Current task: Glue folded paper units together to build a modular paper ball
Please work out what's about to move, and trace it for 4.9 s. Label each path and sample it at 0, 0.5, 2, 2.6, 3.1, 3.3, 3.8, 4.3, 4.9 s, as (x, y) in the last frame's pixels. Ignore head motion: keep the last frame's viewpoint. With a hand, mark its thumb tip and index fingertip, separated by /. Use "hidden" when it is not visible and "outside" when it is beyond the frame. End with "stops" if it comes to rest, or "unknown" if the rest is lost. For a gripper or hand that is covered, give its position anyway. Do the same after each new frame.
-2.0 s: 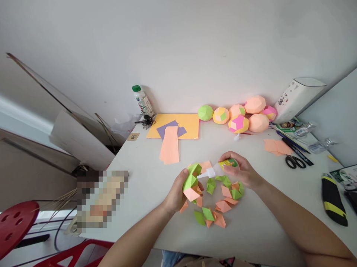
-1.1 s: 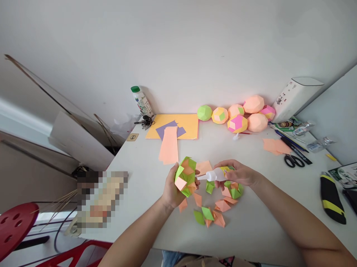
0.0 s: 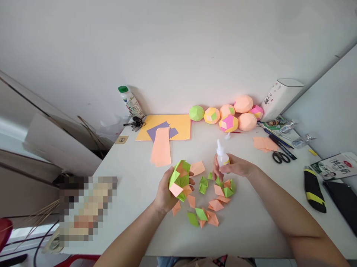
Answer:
partly built green and peach paper ball: (180, 180) (184, 184) (178, 181) (174, 187) (178, 190) stops
small glue bottle with yellow-green label: (223, 158) (220, 177) (213, 187) (223, 169) (227, 171) (227, 174) (225, 175) (224, 177) (225, 178)
right hand: (220, 171)/(218, 169) (224, 195)/(221, 191) (210, 199)/(208, 188) (221, 179)/(221, 163) (223, 173)/(227, 167) (221, 176)/(226, 171) (219, 177)/(224, 172) (217, 180)/(222, 175) (218, 180)/(222, 176)

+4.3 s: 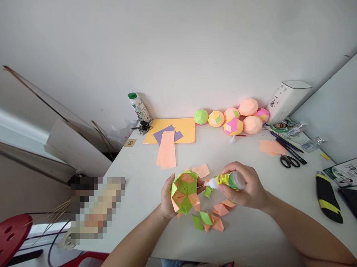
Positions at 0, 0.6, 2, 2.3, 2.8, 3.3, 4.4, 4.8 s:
partly built green and peach paper ball: (185, 192) (184, 192) (180, 187) (181, 188) (181, 187) (185, 189) (189, 189) (190, 189)
small glue bottle with yellow-green label: (228, 180) (229, 181) (219, 162) (216, 168) (216, 161) stops
folded peach paper unit: (201, 186) (201, 185) (201, 179) (200, 179) (202, 177) (209, 180) (198, 192) (198, 192)
left hand: (176, 172)/(197, 177) (176, 172)/(196, 175) (171, 169)/(189, 172) (172, 170)/(190, 173) (175, 170)/(190, 174) (180, 170)/(194, 177) (183, 173)/(193, 177) (185, 175)/(193, 176)
right hand: (221, 183)/(226, 179) (222, 184)/(226, 179) (218, 161)/(223, 160) (219, 172)/(221, 167) (211, 182)/(205, 177) (210, 179)/(212, 183) (199, 189)/(203, 197) (199, 188)/(205, 197)

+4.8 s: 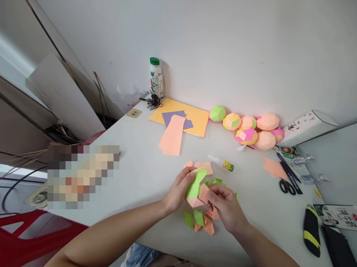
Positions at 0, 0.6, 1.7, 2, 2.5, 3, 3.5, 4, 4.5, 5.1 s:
partly built green and peach paper ball: (196, 188) (198, 187) (199, 189) (201, 190) (202, 192) (203, 194) (214, 183) (218, 188) (211, 182) (201, 172)
folded peach paper unit: (204, 194) (204, 194) (206, 196) (208, 198) (208, 197) (209, 199) hidden hidden hidden hidden
left hand: (194, 171)/(200, 174) (200, 175)/(201, 173) (203, 178)/(202, 175) (205, 183)/(202, 175) (206, 184)/(205, 180) (206, 182)/(205, 180) (201, 178)/(208, 178) (212, 208)/(218, 206) (208, 190)/(214, 190) (198, 177)/(203, 176)
right hand: (207, 191)/(209, 201) (206, 191)/(208, 200) (206, 193)/(206, 200) (205, 196)/(210, 202) (206, 195)/(209, 201) (205, 198)/(202, 199) (211, 193)/(208, 188) (213, 195)/(213, 202) unknown

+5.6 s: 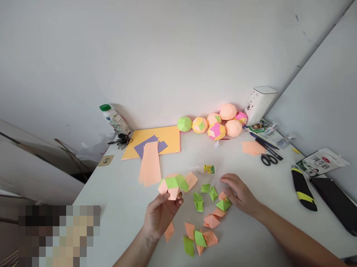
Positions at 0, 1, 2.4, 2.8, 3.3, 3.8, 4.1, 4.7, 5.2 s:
small glue bottle with yellow-green label: (204, 169) (204, 169) (204, 169) (204, 169) (204, 169) (204, 169) (204, 180) (201, 182) (199, 176)
folded peach paper unit: (223, 196) (220, 198) (190, 200) (179, 194) (183, 198) (181, 194) (178, 192) stops
left hand: (171, 192)/(172, 190) (174, 193)/(177, 184) (174, 189)/(180, 188) (168, 184)/(176, 184) (171, 186)/(180, 184) (168, 185)/(176, 185) (165, 184)/(171, 184) stops
right hand: (225, 188)/(220, 183) (224, 195)/(222, 193) (202, 206)/(191, 205) (192, 198)/(178, 203) (208, 172)/(199, 167) (206, 175)/(204, 164) (208, 185)/(203, 175) (206, 187)/(200, 179) (203, 183)/(198, 170)

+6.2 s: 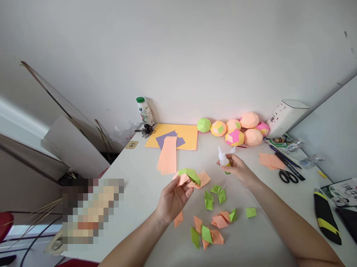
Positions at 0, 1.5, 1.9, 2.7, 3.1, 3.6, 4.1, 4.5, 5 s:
partly built green and peach paper ball: (187, 177) (187, 177) (187, 178) (192, 182) (191, 180) (199, 181) (198, 208) (192, 201) (192, 199)
small glue bottle with yellow-green label: (224, 161) (219, 178) (219, 178) (226, 178) stops
folded peach paper unit: (194, 185) (192, 185) (194, 187) (199, 193) (212, 185) (223, 180) (214, 192) (212, 188) (206, 194)
left hand: (181, 176)/(186, 175) (180, 177)/(185, 175) (181, 177)/(187, 175) (188, 182)/(195, 181) (187, 182)/(196, 181) (195, 192)/(209, 187) (195, 194)/(208, 190) (189, 185)/(204, 192) (189, 184)/(204, 188)
right hand: (221, 166)/(222, 159) (222, 184)/(217, 177) (220, 183)/(216, 176) (206, 199)/(208, 202) (216, 187)/(214, 192) (229, 184)/(229, 190) (218, 193)/(213, 192) (218, 191)/(218, 193) (208, 194)/(208, 197)

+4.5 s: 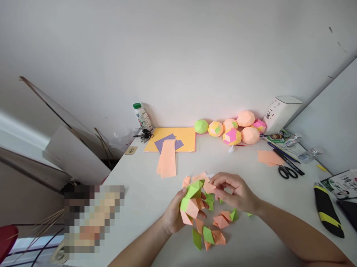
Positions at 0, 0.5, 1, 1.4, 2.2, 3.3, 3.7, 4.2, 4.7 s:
folded peach paper unit: (209, 188) (204, 194) (203, 196) (203, 197) (204, 198) (206, 200) stops
left hand: (188, 186)/(203, 192) (187, 186)/(202, 188) (189, 186)/(204, 188) (191, 187)/(204, 189) (189, 185)/(201, 182) (188, 188)/(193, 178) (188, 188)/(193, 179) (189, 188)/(195, 180) (191, 189)/(199, 182)
right hand: (215, 190)/(216, 193) (206, 194)/(206, 197) (204, 191)/(206, 194) (204, 192)/(206, 195) (206, 192)/(208, 195) (206, 193)/(214, 198) (207, 195)/(213, 201) (207, 196)/(212, 201) (205, 196)/(209, 203)

